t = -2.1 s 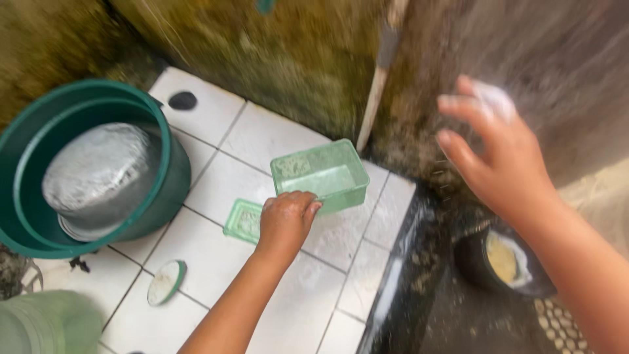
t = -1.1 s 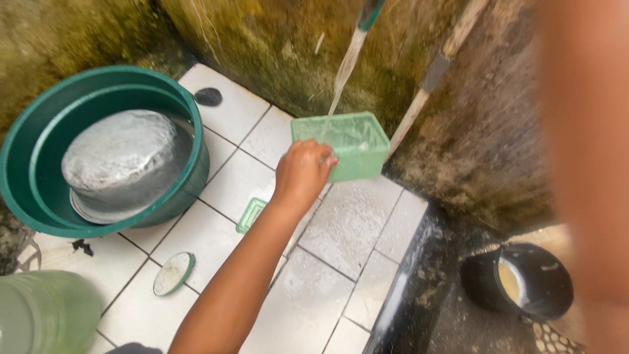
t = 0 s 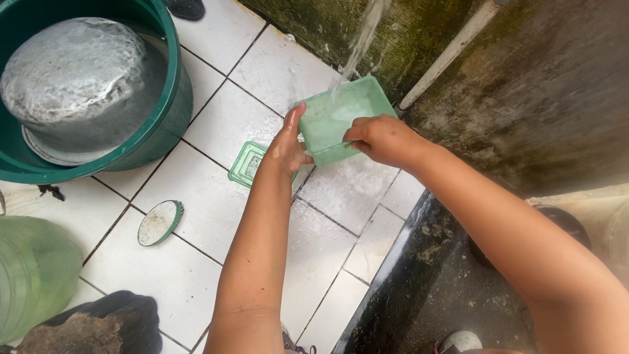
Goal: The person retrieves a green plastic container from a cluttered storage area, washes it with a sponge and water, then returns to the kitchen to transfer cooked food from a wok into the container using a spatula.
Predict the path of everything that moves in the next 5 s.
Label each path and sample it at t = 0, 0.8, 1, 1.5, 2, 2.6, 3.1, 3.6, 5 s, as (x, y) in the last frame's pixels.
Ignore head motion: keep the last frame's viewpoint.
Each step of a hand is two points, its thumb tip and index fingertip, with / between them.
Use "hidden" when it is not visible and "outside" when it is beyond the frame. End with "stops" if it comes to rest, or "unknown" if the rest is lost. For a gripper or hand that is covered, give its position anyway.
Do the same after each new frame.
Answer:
green plastic container: (344, 118) (326, 124) (331, 116) (342, 141) (334, 133) (282, 118) (251, 113) (322, 148) (353, 114)
green rectangular lid: (249, 165) (249, 165) (249, 165) (249, 165) (249, 165) (249, 165) (300, 106) (341, 129) outside
left hand: (302, 104)/(301, 105) (341, 104)/(333, 88) (336, 107)/(332, 90) (311, 124)/(314, 121) (323, 122)/(304, 116) (294, 122)/(266, 97) (280, 124)/(249, 102) (310, 124)/(288, 123) (349, 101)/(322, 91)
right hand: (353, 148)/(347, 143) (347, 101)/(342, 110) (341, 111)/(336, 114) (346, 147)/(346, 142) (338, 104)/(338, 97) (282, 191)/(292, 162) (319, 131)/(327, 123) (350, 155)/(333, 135) outside

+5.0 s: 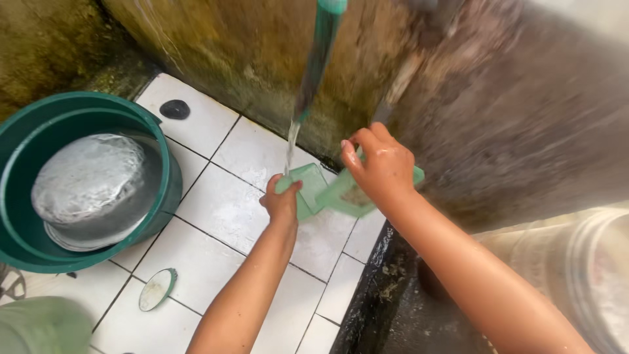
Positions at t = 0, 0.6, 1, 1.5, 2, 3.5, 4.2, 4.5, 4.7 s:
green plastic container: (305, 191) (291, 156) (207, 113) outside hidden outside outside outside outside
green rectangular lid: (359, 192) hidden hidden hidden hidden outside outside outside outside
left hand: (299, 184)/(280, 176) (299, 157)/(271, 137) (238, 195)/(266, 160) outside unknown
right hand: (348, 144)/(354, 144) outside (562, 83)/(586, 109) outside unknown

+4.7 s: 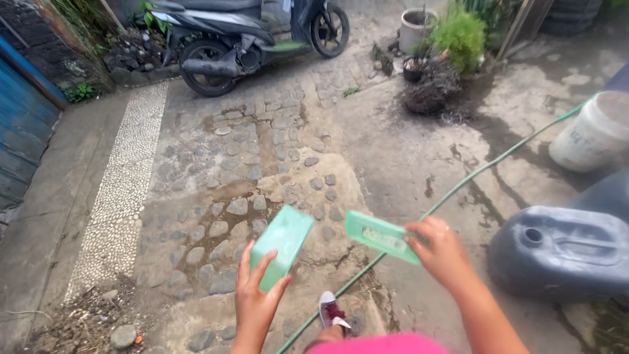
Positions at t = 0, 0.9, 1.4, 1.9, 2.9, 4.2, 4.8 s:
green plastic container: (281, 246) outside outside outside outside outside outside
green rectangular lid: (384, 238) (337, 9) outside outside outside outside outside
left hand: (289, 276)/(274, 249) (278, 17)/outside outside outside outside outside outside
right hand: (410, 239)/(410, 229) (348, 7)/(350, 5) outside outside outside outside outside

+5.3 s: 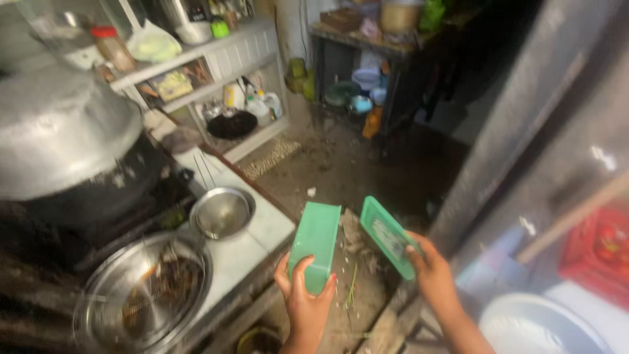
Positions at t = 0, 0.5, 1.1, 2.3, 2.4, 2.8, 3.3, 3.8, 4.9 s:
green plastic container: (316, 244) (327, 139) (323, 114) (262, 113) (254, 123) (245, 153) (219, 187) (229, 195) (211, 165)
green rectangular lid: (389, 237) (409, 148) (395, 102) (336, 77) (334, 77) (267, 78) (211, 93) (174, 122) (171, 128)
left hand: (334, 274)/(313, 254) (348, 149)/(327, 129) (350, 123)/(337, 105) (250, 85)/(234, 82) (252, 97)/(233, 96) (229, 134)/(229, 145) (203, 170)/(203, 182) (218, 175)/(214, 188) (194, 133)/(182, 139)
right hand: (410, 249)/(408, 236) (433, 161)/(430, 151) (403, 126)/(402, 115) (347, 64)/(349, 63) (340, 71)/(341, 69) (276, 70)/(271, 71) (216, 84)/(211, 84) (188, 111)/(179, 109) (115, 91)/(100, 89)

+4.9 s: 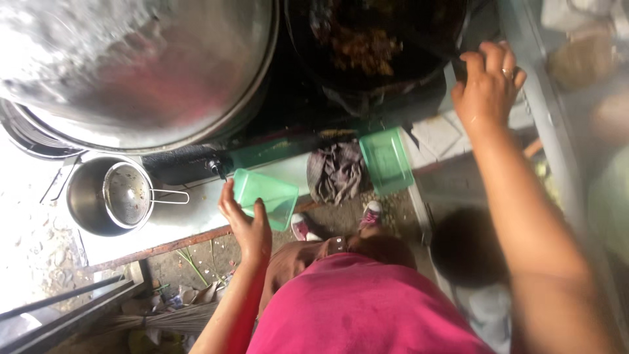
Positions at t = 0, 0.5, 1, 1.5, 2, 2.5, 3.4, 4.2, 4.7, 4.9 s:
green plastic container: (265, 199) (253, 202) (253, 202) (253, 202) (253, 202) (253, 202) (297, 170) (313, 124) (312, 116) (313, 115)
long dark spatula: (442, 49) (503, 48) (454, 58) (432, 19) (459, 37) (439, 50) (467, 52) (425, 69) (410, 72) (411, 85)
brown fried food: (362, 47) (366, 39) (362, 32) (365, 36) (380, 30) (367, 28) (360, 30) (338, 41) stops
left hand: (258, 203)/(229, 183) (341, 167)/(331, 137) (364, 170)/(355, 144) (349, 179)/(341, 153) (336, 170)/(330, 144) (312, 178)/(303, 152) (296, 196)/(267, 187) (307, 132)/(276, 137) (308, 123)/(278, 132) (308, 124)/(279, 131)
right hand: (460, 90)/(464, 63) (560, 64)/(547, 41) (476, 69)/(464, 55) (446, 32)/(441, 10) (521, 58)/(500, 42) (485, 63)/(476, 44) (495, 62)/(486, 51) (469, 78)/(454, 66) (456, 85)/(442, 74) (460, 98)/(442, 87)

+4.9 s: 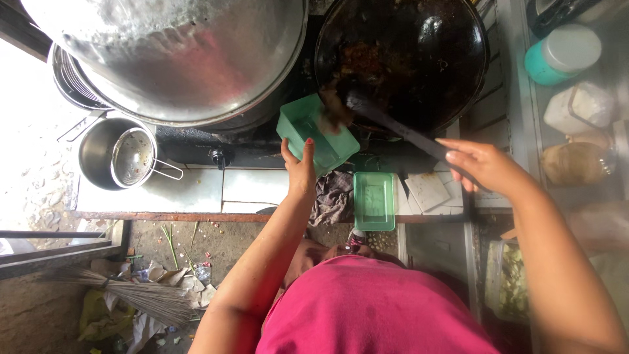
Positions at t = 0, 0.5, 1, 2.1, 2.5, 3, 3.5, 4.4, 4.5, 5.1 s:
long dark spatula: (408, 133) (450, 125) (381, 164) (464, 117) (419, 130) (408, 130) (454, 126) (388, 157) (395, 141) (404, 154)
brown fried food: (352, 77) (364, 69) (361, 65) (363, 85) (348, 87) (331, 109) (318, 134) (317, 129) (318, 129) (319, 135)
right hand: (448, 157)/(436, 143) (472, 154)/(474, 136) (437, 191)/(426, 168) (482, 134)/(482, 120) (446, 149)/(441, 136) (443, 159)/(438, 141) (468, 153)/(472, 134) (435, 189)/(431, 165) (445, 184)/(443, 162) (449, 191)/(445, 171)

